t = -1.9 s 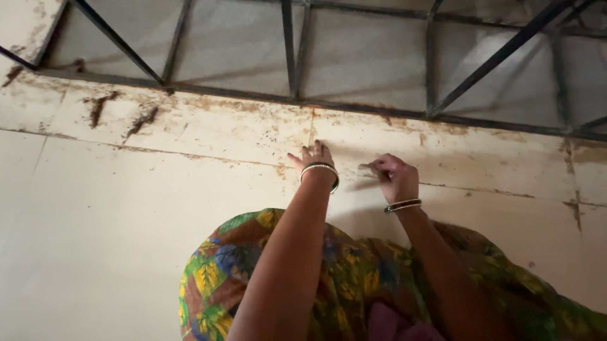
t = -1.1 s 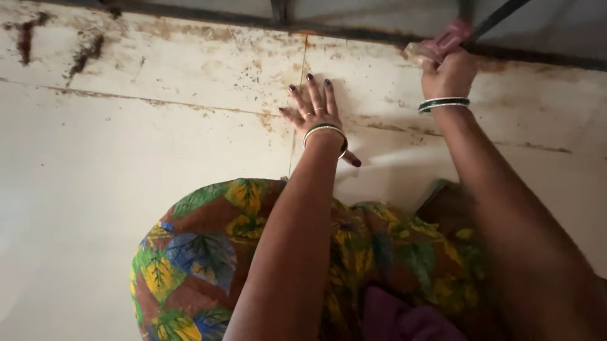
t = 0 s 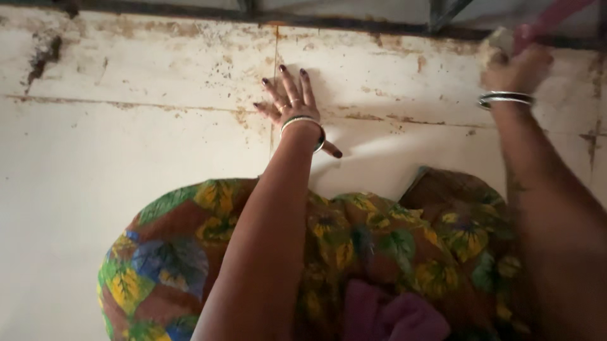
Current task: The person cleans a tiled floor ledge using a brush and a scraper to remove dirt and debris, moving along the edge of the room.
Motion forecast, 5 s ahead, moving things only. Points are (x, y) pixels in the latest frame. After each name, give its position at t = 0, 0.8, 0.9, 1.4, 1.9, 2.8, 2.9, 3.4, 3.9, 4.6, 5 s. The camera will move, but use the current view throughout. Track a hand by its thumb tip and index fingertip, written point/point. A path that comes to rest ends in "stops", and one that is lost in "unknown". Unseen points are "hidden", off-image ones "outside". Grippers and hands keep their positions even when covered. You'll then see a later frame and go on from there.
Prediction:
metal scraper with pink handle: (526, 34) (532, 52) (504, 50) (482, 101) (501, 103) (478, 101) (457, 101) (460, 113) (475, 117) (453, 117) (450, 118)
left hand: (342, 157)/(301, 72) (342, 156)/(301, 73) (343, 155)/(302, 73) (346, 150)/(338, 117) (347, 170)/(347, 138) (346, 187)/(342, 127) (349, 188)/(342, 126) (352, 176)/(344, 124) (351, 171)/(343, 117) (357, 171)/(351, 116) (356, 167)/(349, 113)
right hand: (504, 50)/(514, 31) (510, 71)/(520, 57) (479, 81)/(484, 69) (449, 117)/(463, 112) (471, 121)/(508, 94) (453, 119)/(497, 92) (450, 121)/(493, 93) (457, 139)/(498, 114) (457, 136)/(495, 109) (449, 132)/(459, 135) (448, 133)/(458, 139)

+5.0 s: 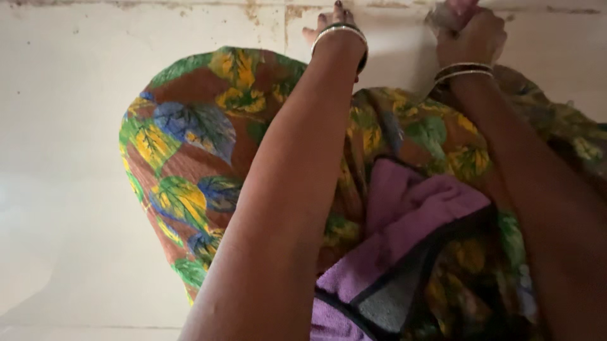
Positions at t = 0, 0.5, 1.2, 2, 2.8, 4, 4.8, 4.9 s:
metal scraper with pink handle: (457, 9) (465, 13) (435, 2) outside outside outside outside outside
left hand: (356, 72)/(348, 10) (357, 76)/(352, 11) (355, 67)/(352, 8) outside outside outside outside outside
right hand: (455, 29)/(465, 34) (458, 31)/(470, 36) (439, 11)/(445, 19) outside outside outside (418, 2)/outside outside

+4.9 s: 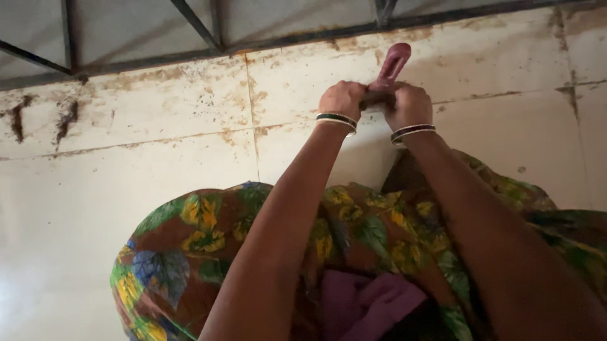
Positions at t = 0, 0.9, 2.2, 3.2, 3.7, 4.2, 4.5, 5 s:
metal scraper with pink handle: (385, 81) (383, 80) (365, 83) (348, 81) (343, 77) (340, 66) (333, 46) (334, 67)
left hand: (357, 102)/(363, 97) (355, 99)/(357, 94) (340, 106)/(342, 98) (325, 109)/(326, 100) (319, 105)/(321, 98) (320, 87)/(323, 83) (314, 62)/(314, 58) (311, 79)/(315, 71)
right hand: (383, 98)/(382, 90) (379, 107)/(387, 97) (366, 106)/(371, 97) (347, 113)/(353, 99) (348, 104)/(354, 101) (341, 87)/(338, 75) (332, 66)/(329, 53) (331, 82)/(329, 74)

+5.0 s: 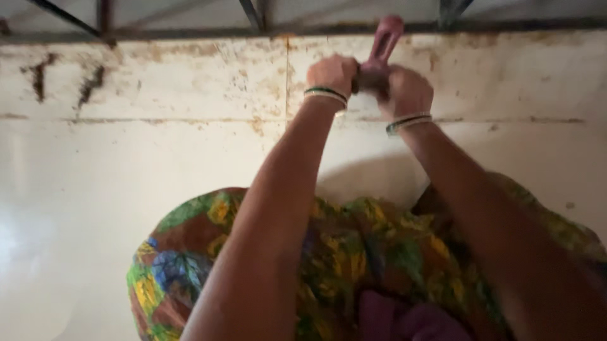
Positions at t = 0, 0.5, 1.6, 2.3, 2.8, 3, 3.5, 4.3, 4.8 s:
metal scraper with pink handle: (377, 62) (360, 28) (330, 32) (306, 29) (327, 43) (349, 88) (396, 132) (334, 166) (320, 157)
left hand: (350, 71)/(355, 63) (338, 45)/(340, 41) (310, 61)/(306, 53) (292, 65)/(283, 56) (293, 75)/(293, 76) (303, 82)/(308, 81) (291, 92)/(296, 55) (262, 14)/outside (266, 31)/outside
right hand: (373, 78)/(372, 69) (359, 48)/(367, 38) (328, 63)/(338, 51) (315, 61)/(317, 48) (326, 91)/(342, 85) (420, 59)/(392, 62) (402, 152)/(389, 129) (340, 182)/(334, 166) (324, 165)/(321, 154)

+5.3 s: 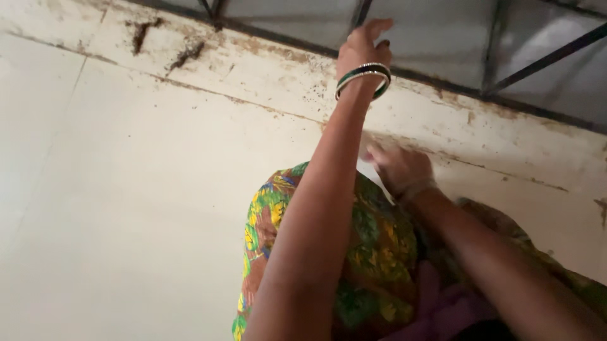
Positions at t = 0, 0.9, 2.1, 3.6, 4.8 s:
metal scraper with pink handle: (373, 152) (365, 127) (295, 105) (351, 79) (283, 80)
left hand: (383, 44)/(384, 20) (380, 26)/(378, 1) (398, 21)/outside (397, 15)/(391, 5) (410, 8)/outside
right hand: (375, 164)/(372, 154) (369, 139)/(371, 130) (303, 115)/(306, 104) (350, 82)/(345, 68) (293, 92)/(284, 76)

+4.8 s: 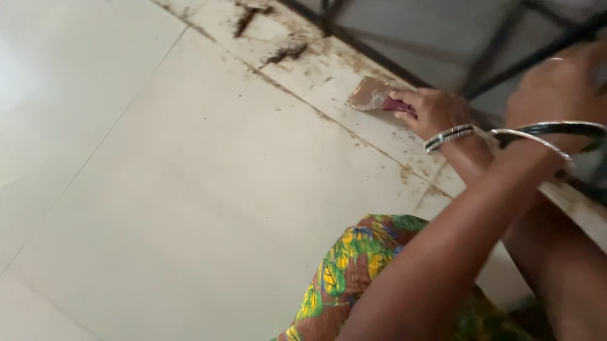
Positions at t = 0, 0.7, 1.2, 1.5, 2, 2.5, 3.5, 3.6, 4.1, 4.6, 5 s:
metal scraper with pink handle: (389, 101) outside outside (598, 214) outside (501, 154) (454, 169) (470, 166) (454, 165) (504, 128) (507, 131)
left hand: outside/(603, 51) (515, 135)/(541, 71) (591, 117)/(598, 63) (574, 142)/outside (384, 175)/(381, 147) (435, 276)/(446, 274) (404, 214)/(383, 139) (404, 213)/(383, 139) (400, 213)/(389, 137) (399, 205)/(398, 133) (408, 209)/(404, 133)
right hand: (395, 118)/(393, 97) outside outside (595, 249)/outside outside (481, 157)/(496, 147) (441, 183)/(453, 171) (439, 184)/(452, 175) (442, 163)/(455, 164) (475, 141)/(489, 138) (478, 143)/(493, 134)

